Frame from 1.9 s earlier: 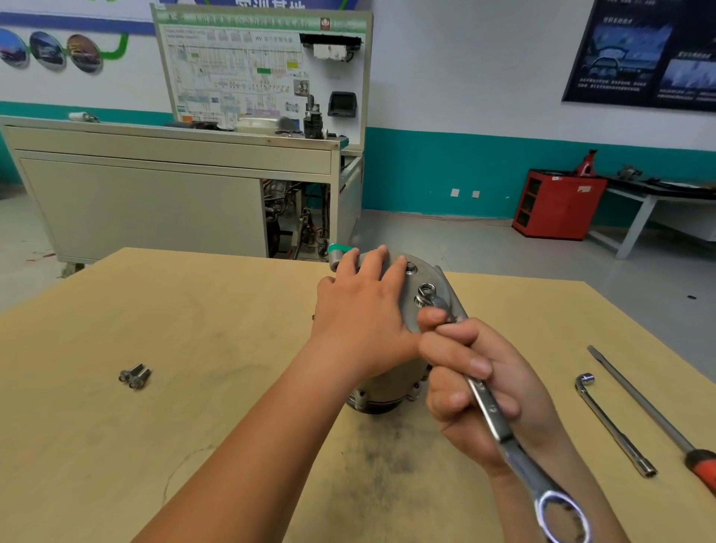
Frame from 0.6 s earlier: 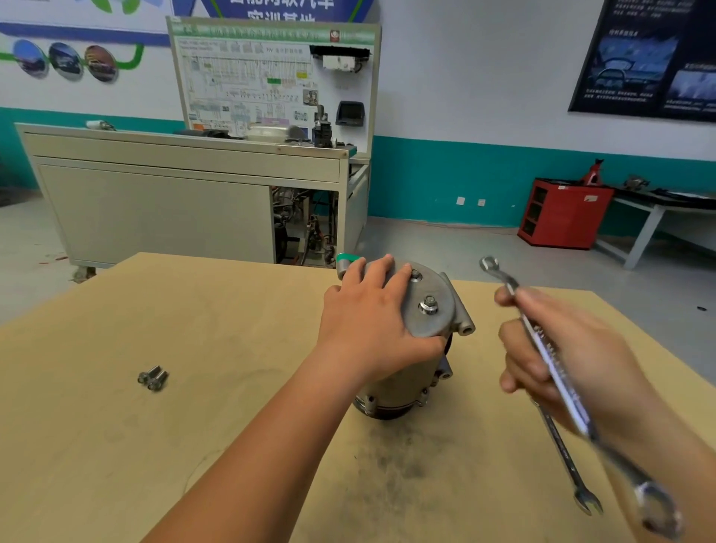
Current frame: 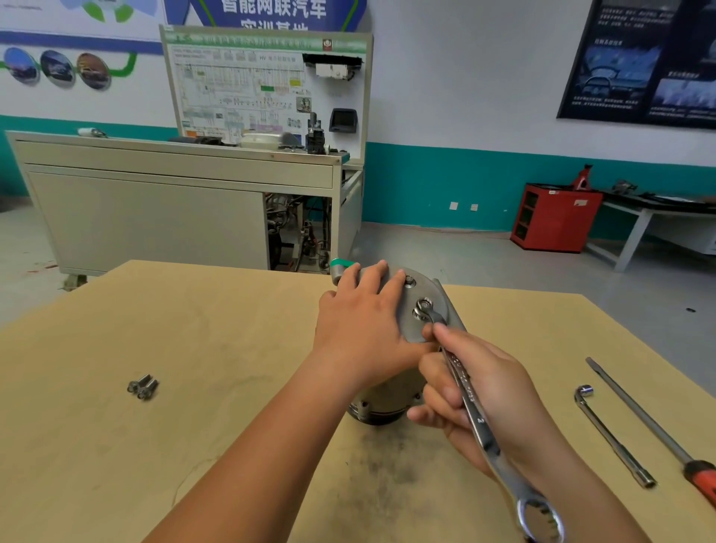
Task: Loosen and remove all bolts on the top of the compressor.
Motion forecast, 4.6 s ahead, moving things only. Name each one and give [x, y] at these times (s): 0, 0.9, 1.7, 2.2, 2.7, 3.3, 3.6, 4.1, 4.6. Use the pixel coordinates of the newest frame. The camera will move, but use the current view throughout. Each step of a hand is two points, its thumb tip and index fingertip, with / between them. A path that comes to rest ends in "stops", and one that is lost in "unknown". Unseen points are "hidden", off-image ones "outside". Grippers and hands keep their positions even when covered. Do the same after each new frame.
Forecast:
silver double ring wrench: [475, 414] [503, 278] [472, 419] [475, 406] [493, 255] [449, 400] [511, 411] [500, 284] [466, 390]
left hand: [431, 326]/[402, 262] [435, 336]/[400, 264] [444, 334]/[402, 266] [439, 330]/[401, 263] [436, 338]/[406, 263] [436, 332]/[403, 261] [443, 335]/[406, 264] [434, 336]/[403, 264] [441, 336]/[401, 263]
right hand: [424, 320]/[409, 334] [449, 296]/[472, 285] [448, 330]/[450, 358] [421, 317]/[418, 343] [462, 263]/[464, 275] [423, 312]/[416, 334] [437, 325]/[442, 355] [475, 255]/[468, 267] [434, 306]/[427, 324]

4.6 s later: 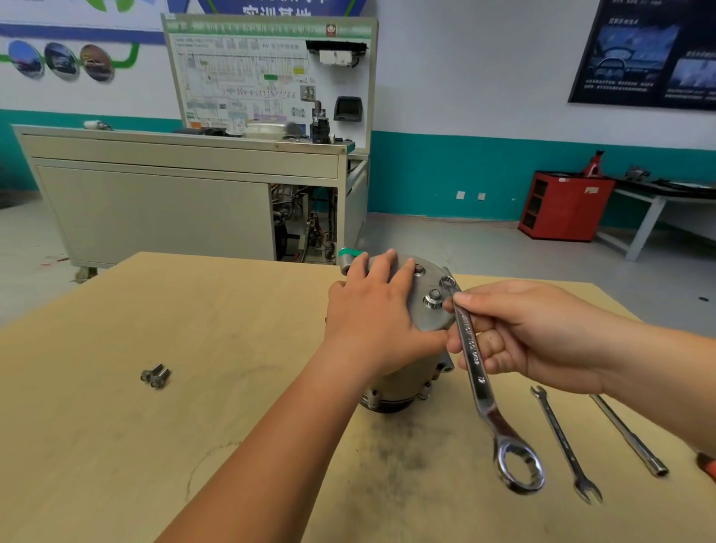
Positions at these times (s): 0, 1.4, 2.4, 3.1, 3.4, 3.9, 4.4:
silver double ring wrench: [478, 378] [445, 387] [514, 243] [482, 399] [555, 370] [512, 263] [503, 384]
right hand: [445, 294]/[438, 313] [435, 307]/[419, 321] [484, 238]/[483, 260] [438, 302]/[433, 329] [455, 305]/[472, 343] [487, 231]/[479, 246] [440, 302]/[431, 323]

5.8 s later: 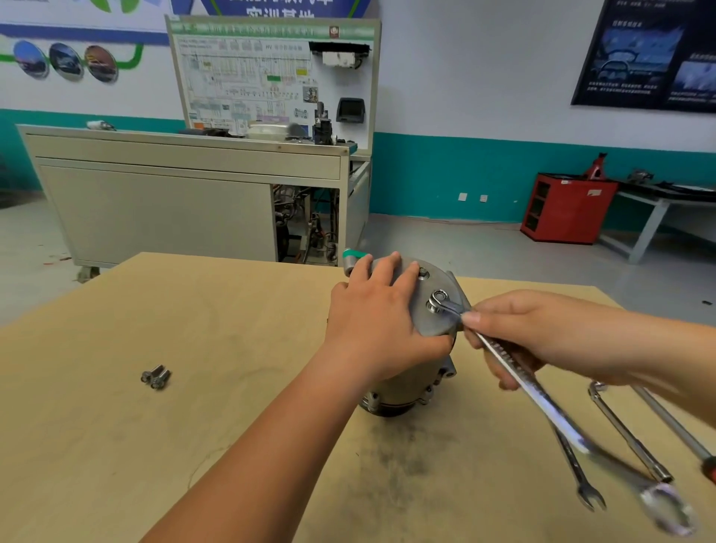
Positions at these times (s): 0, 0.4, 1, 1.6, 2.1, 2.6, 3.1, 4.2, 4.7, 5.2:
silver double ring wrench: [543, 401] [518, 267] [492, 421] [575, 389] [523, 252] [497, 427] [574, 375] [625, 447] [616, 449] [616, 449]
short silver hex bolt: [435, 302] [435, 302] [435, 302] [435, 302] [435, 302] [435, 302] [435, 302] [435, 302] [435, 302] [377, 257]
left hand: [451, 326]/[416, 253] [451, 330]/[420, 255] [450, 327]/[418, 253] [453, 327]/[421, 255] [453, 333]/[422, 255] [454, 328]/[421, 254] [450, 331]/[419, 255] outside [587, 497]/[593, 466] [367, 259]/[366, 244]
right hand: [455, 312]/[472, 350] [490, 273]/[474, 281] [440, 310]/[437, 341] [469, 312]/[488, 345] [487, 254]/[477, 275] [452, 319]/[441, 343] [466, 301]/[473, 332] [590, 421]/[589, 399] [535, 369]/[534, 346] [376, 247]/[362, 235]

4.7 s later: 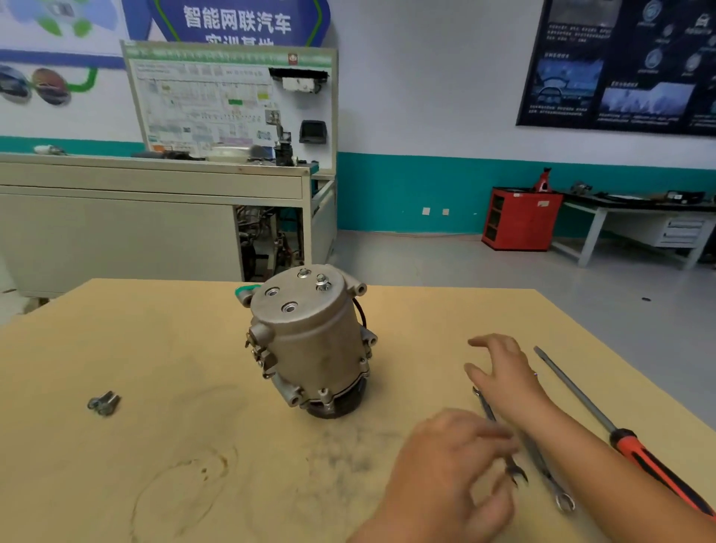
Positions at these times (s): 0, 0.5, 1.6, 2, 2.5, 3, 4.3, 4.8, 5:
silver double ring wrench: [528, 442] [528, 442] [528, 442] [528, 442] [528, 442] [528, 442] [532, 443] [525, 404] [489, 383]
gray metal compressor: [313, 341] [313, 341] [313, 341] [313, 341] [313, 341] [314, 340] [352, 347] [359, 346] [358, 346]
short silver hex bolt: [322, 281] [303, 269] [114, 402] [98, 406] [107, 407] [116, 408] stops
left hand: [492, 467]/[499, 441] [307, 273]/[308, 260] [96, 424]/[99, 391] [97, 440]/[102, 401] [137, 409]/[152, 386] [311, 318]/[298, 293] [381, 327]/[367, 284] [394, 325]/[367, 274] [393, 328]/[363, 276]
right hand: [467, 365]/[466, 344] [315, 262]/[302, 252] [124, 404]/[123, 398] [112, 410]/[115, 394] [97, 375]/[91, 345] [328, 299]/[338, 272] [522, 417]/[535, 404] [511, 376]/[506, 380] [474, 331]/[454, 339]

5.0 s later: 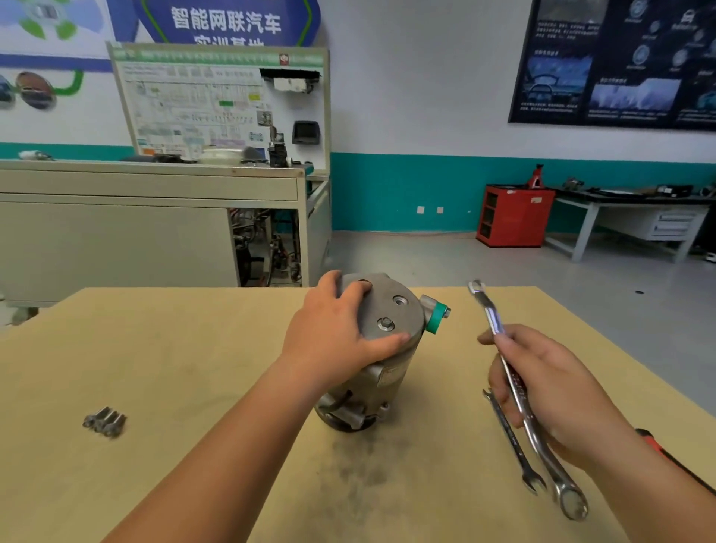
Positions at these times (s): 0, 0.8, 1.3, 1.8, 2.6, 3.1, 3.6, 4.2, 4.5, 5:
silver double ring wrench: [519, 394] [472, 398] [501, 377] [494, 360] [490, 345] [426, 295] [435, 344] [385, 426] [423, 420] [429, 294]
left hand: [406, 334]/[371, 280] [403, 333]/[360, 289] [417, 324]/[363, 291] [423, 323]/[360, 286] [426, 327]/[377, 288] [373, 355]/[361, 292] [381, 348]/[348, 288] [376, 342]/[353, 289] [381, 346]/[353, 288] [388, 351]/[360, 287]
right hand: [492, 336]/[472, 345] [409, 339]/[398, 374] [419, 327]/[440, 366] [416, 322]/[443, 360] [416, 323]/[447, 339] [391, 316]/[419, 310] [407, 280]/[403, 299] [365, 338]/[353, 364] [369, 335]/[363, 368] [428, 297]/[427, 307]

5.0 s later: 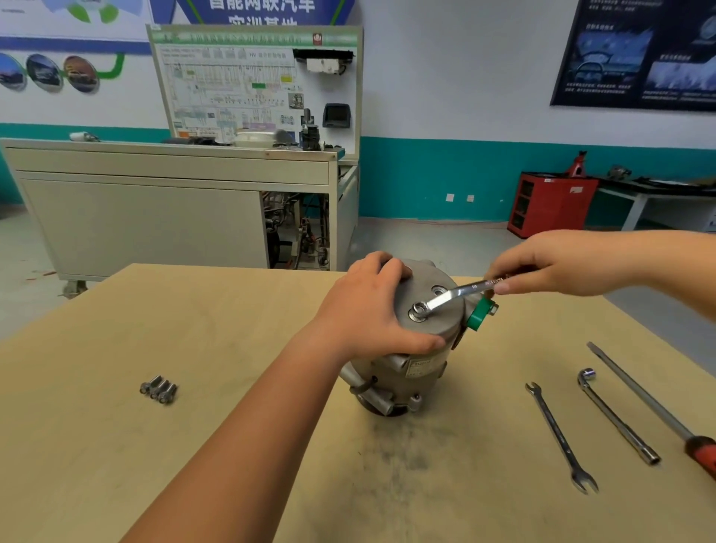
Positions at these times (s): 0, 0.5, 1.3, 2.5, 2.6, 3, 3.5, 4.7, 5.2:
silver double ring wrench: [492, 283] [451, 425] [532, 364] [403, 414] [424, 416] [474, 419] [492, 272] [365, 384] [414, 418]
left hand: [440, 339]/[410, 273] [439, 344]/[406, 272] [432, 349]/[405, 272] [410, 330]/[404, 275] [419, 335]/[404, 274] [440, 352]/[407, 274] [429, 344]/[407, 272] [401, 311]/[401, 275] [411, 338]/[398, 275]
right hand: [488, 287]/[483, 297] [430, 360]/[408, 368] [448, 329]/[482, 357] [398, 324]/[386, 355] [406, 325]/[397, 359] [416, 332]/[425, 371] [468, 274]/[472, 281] [379, 318]/[370, 343] [394, 340]/[400, 373]

